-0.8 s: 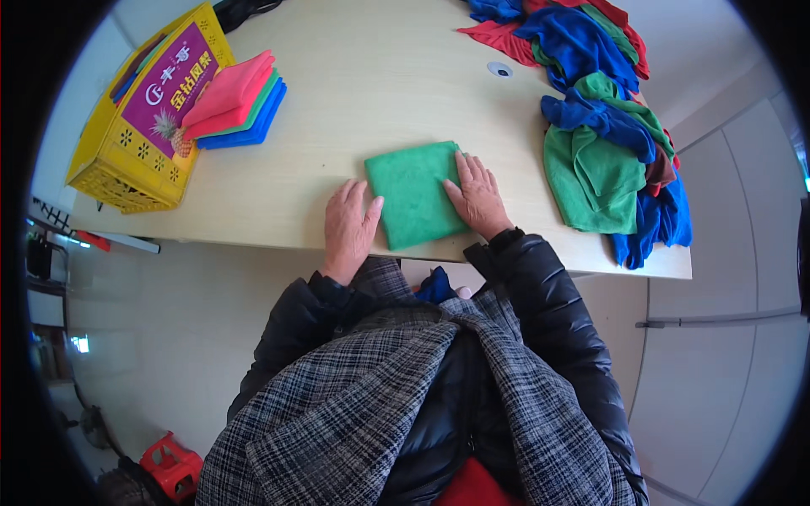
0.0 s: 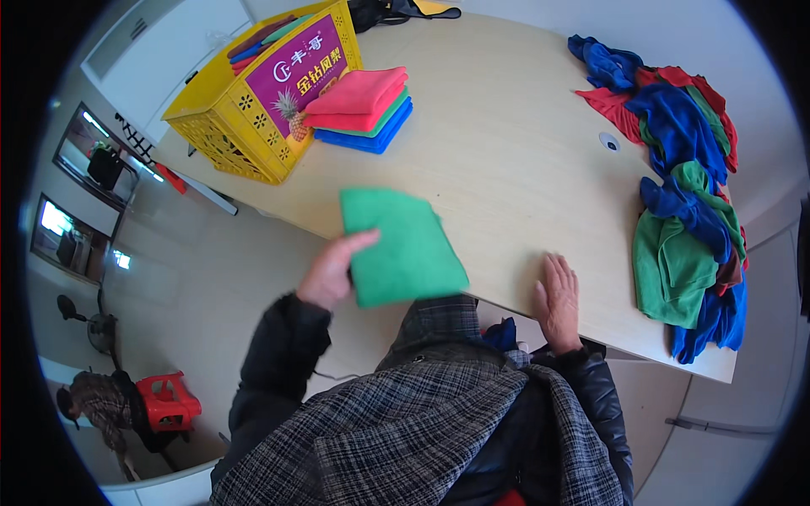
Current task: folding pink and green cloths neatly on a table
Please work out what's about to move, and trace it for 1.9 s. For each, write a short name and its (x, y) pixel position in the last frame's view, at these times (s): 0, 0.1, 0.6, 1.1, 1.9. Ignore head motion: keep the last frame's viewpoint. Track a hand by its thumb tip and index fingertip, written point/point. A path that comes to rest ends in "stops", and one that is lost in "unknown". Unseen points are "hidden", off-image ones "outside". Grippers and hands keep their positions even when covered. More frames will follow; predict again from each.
folded green cloth: (400, 248) (374, 182) (346, 88) (345, 83) (374, 82)
left hand: (374, 232)/(387, 228) (343, 164)/(355, 160) (328, 85)/(331, 86) (307, 86)/(325, 84) (449, 244)/(447, 244)
right hand: (535, 285)/(547, 257) (540, 289)/(549, 263) (532, 290)/(544, 264) (530, 286)/(542, 264) (698, 246)/(709, 241)

